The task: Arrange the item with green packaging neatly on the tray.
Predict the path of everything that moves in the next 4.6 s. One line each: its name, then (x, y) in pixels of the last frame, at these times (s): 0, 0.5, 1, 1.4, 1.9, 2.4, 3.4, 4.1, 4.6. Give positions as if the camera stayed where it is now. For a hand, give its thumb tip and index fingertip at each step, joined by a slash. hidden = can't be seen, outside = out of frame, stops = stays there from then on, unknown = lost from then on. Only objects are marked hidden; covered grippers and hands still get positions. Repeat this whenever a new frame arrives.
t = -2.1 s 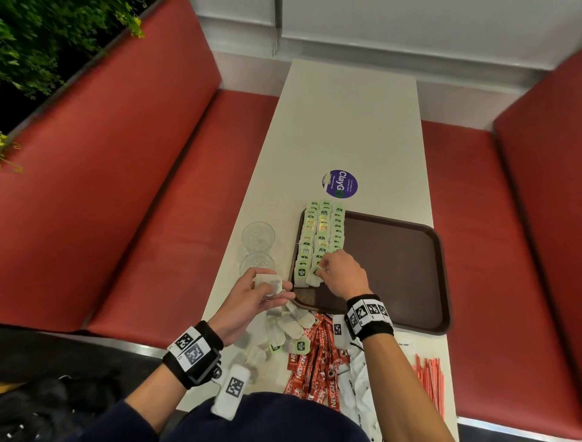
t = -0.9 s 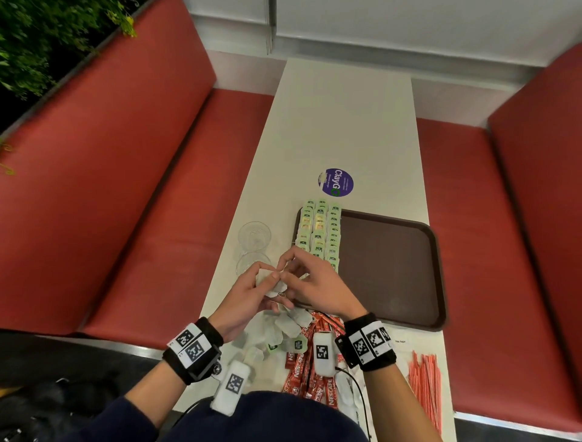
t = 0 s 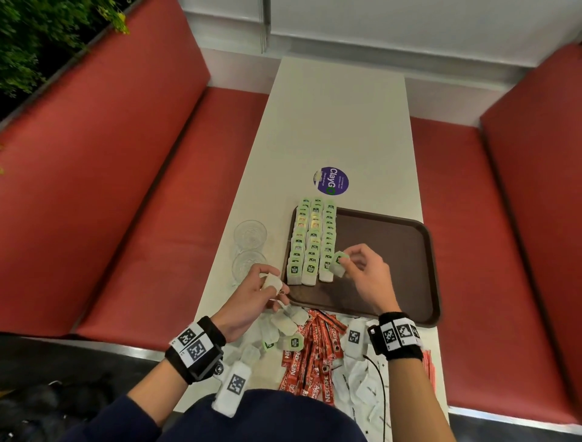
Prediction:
green-label tea bag: (338, 263) (326, 277) hidden hidden hidden hidden hidden hidden hidden
green-label tea bag: (272, 284) (269, 282) (276, 279) (280, 283) (286, 274) (308, 261) (297, 280) (292, 275) (292, 273)
left hand: (271, 294)/(278, 277) (274, 279)/(274, 278) (283, 274)/(281, 273) (280, 274)/(269, 271) (279, 264)/(289, 279) (293, 280)/(292, 277) (285, 292)/(284, 284) (286, 295)/(289, 284) (286, 294)/(289, 283)
right hand: (341, 257)/(345, 255) (326, 270)/(329, 268) (281, 293)/(280, 277) (279, 282)/(281, 271) (294, 266)/(297, 266) (311, 260)/(317, 253) (302, 281)/(303, 269) (292, 281)/(292, 269) (294, 275)/(293, 264)

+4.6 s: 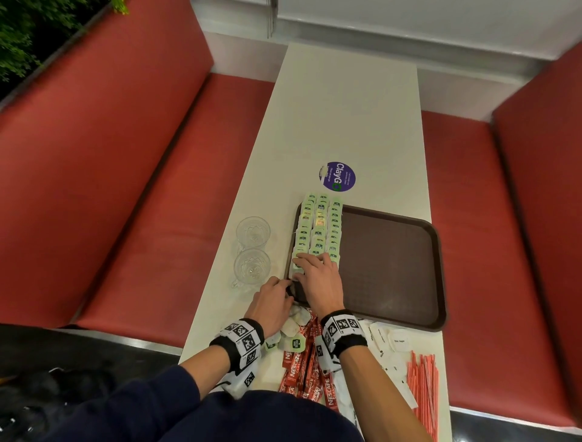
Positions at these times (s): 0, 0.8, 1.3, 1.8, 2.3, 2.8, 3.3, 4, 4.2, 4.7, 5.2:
green-label tea bag: hidden hidden (262, 344) (262, 329) (275, 309) (273, 318) (299, 302) (315, 283) (313, 285) (313, 277) (313, 278)
green-label tea bag: hidden hidden (240, 359) (247, 354) (246, 323) (254, 321) (264, 320) (277, 315) (273, 317) hidden hidden
left hand: (289, 294)/(292, 283) (229, 335)/(231, 326) (234, 332)/(228, 330) (242, 356)/(240, 339) (251, 324)/(259, 328) (271, 293)/(292, 300) (281, 292)/(282, 296) (292, 287)/(295, 295) (288, 288)/(285, 304) (288, 298)/(285, 310) (290, 296)/(287, 306)
right hand: (297, 274)/(296, 263) (237, 373)/(239, 344) (262, 337)/(263, 325) (263, 331)/(261, 320) (265, 316)/(273, 309) (261, 335)/(275, 302) (288, 321)/(293, 299) (320, 276)/(319, 274) (314, 278)/(313, 274) (317, 274)/(318, 262) (311, 289)/(314, 276)

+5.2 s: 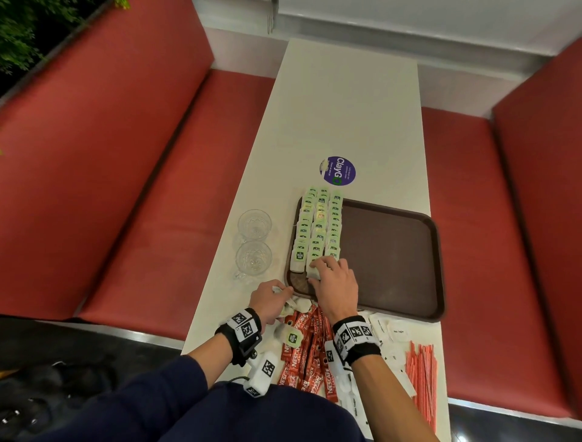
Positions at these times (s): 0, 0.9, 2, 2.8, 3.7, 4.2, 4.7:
green-label tea bag: (314, 270) (331, 268) hidden hidden hidden hidden hidden
green-label tea bag: hidden hidden (298, 278) (316, 262) (331, 264) stops
green-label tea bag: hidden hidden (283, 294) (291, 298) (275, 297) (274, 287) (273, 274)
left hand: (291, 288)/(288, 297) (289, 286)/(287, 294) (297, 262)/(299, 273) (310, 266)/(311, 271) (291, 270)/(291, 273) (282, 259)/(288, 268) (263, 245)/(276, 248)
right hand: (312, 281)/(315, 268) (326, 278)/(331, 267) (313, 260)/(311, 259) (325, 257)/(324, 258) (337, 260)/(337, 257) (313, 262)/(315, 256) (284, 283)/(290, 285)

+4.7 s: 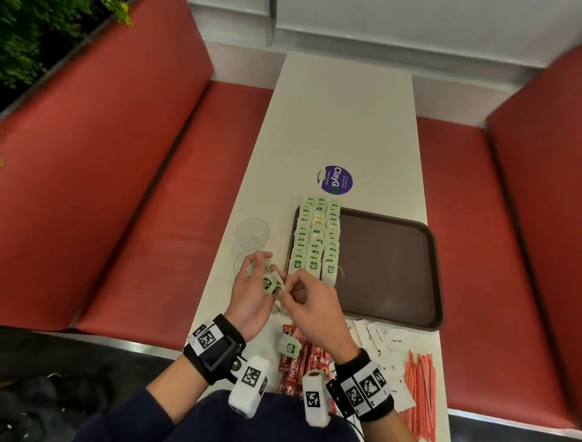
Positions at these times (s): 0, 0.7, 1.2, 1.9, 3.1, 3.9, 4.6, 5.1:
green-label tea bag: (270, 283) (296, 269) (295, 284) (294, 277) hidden (297, 274) stops
green-label tea bag: hidden (277, 303) (257, 302) (263, 289) (292, 259) (313, 281) hidden hidden
green-label tea bag: hidden hidden hidden hidden (275, 276) (259, 277) (264, 274) (290, 266)
green-label tea bag: hidden hidden hidden hidden (283, 294) (271, 291) (279, 284) (267, 290)
left hand: (260, 254)/(273, 257) (298, 283)/(295, 277) (270, 288)/(271, 273) (268, 285)/(270, 266) (291, 273)/(294, 271) (273, 280)/(276, 269) (282, 285)/(279, 263) (273, 264)/(285, 268)
right hand: (282, 293)/(287, 294) (303, 268)/(303, 261) (302, 277)/(298, 273) (291, 254)/(296, 256) (296, 251)/(300, 250) (317, 274)/(318, 272) (295, 281)/(291, 261) (300, 265)/(305, 263)

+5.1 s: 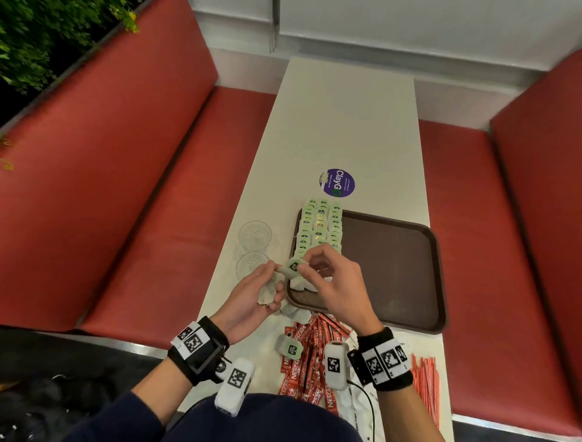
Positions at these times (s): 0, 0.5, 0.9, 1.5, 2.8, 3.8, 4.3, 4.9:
green-label tea bag: (291, 267) (304, 263) (333, 285) (330, 282) hidden hidden hidden hidden
green-label tea bag: (268, 291) (279, 277) (268, 299) (276, 292) (300, 286) stops
green-label tea bag: hidden hidden hidden hidden (270, 286) (288, 279) (316, 293) (315, 286)
left hand: (275, 265)/(287, 269) (300, 272)/(298, 275) (278, 291)/(280, 280) (273, 296)/(286, 278) (275, 281)/(275, 286) (290, 289)/(284, 276) (274, 297)/(275, 293) (286, 315)/(291, 296)
right hand: (301, 266)/(306, 264) (313, 257)/(315, 256) (334, 280)/(334, 278) (333, 265)/(337, 258) (305, 283)/(304, 279) (290, 277)/(293, 276) (320, 288)/(320, 285) (316, 283)/(321, 275)

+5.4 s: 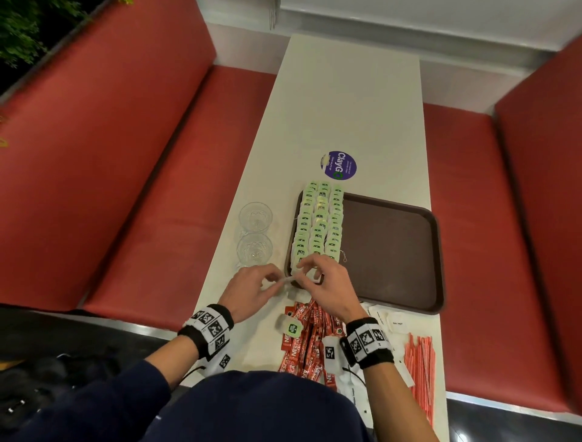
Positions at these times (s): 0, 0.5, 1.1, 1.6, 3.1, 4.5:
green-label tea bag: (290, 280) (306, 266) (330, 270) (330, 267) (330, 267) hidden
green-label tea bag: (302, 295) (302, 295) (302, 295) (299, 296) (333, 275) (330, 274)
green-label tea bag: hidden hidden (273, 289) (271, 291) (253, 294) hidden
left hand: (284, 283)/(284, 281) (288, 284)/(288, 281) (257, 294)/(267, 280) (253, 297)/(259, 288) (259, 312)/(261, 306) (308, 277)/(314, 257)
right hand: (296, 274)/(299, 266) (317, 262)/(312, 258) (334, 267)/(329, 264) (296, 295)/(298, 292) (336, 278)/(336, 270) (332, 272)/(344, 267)

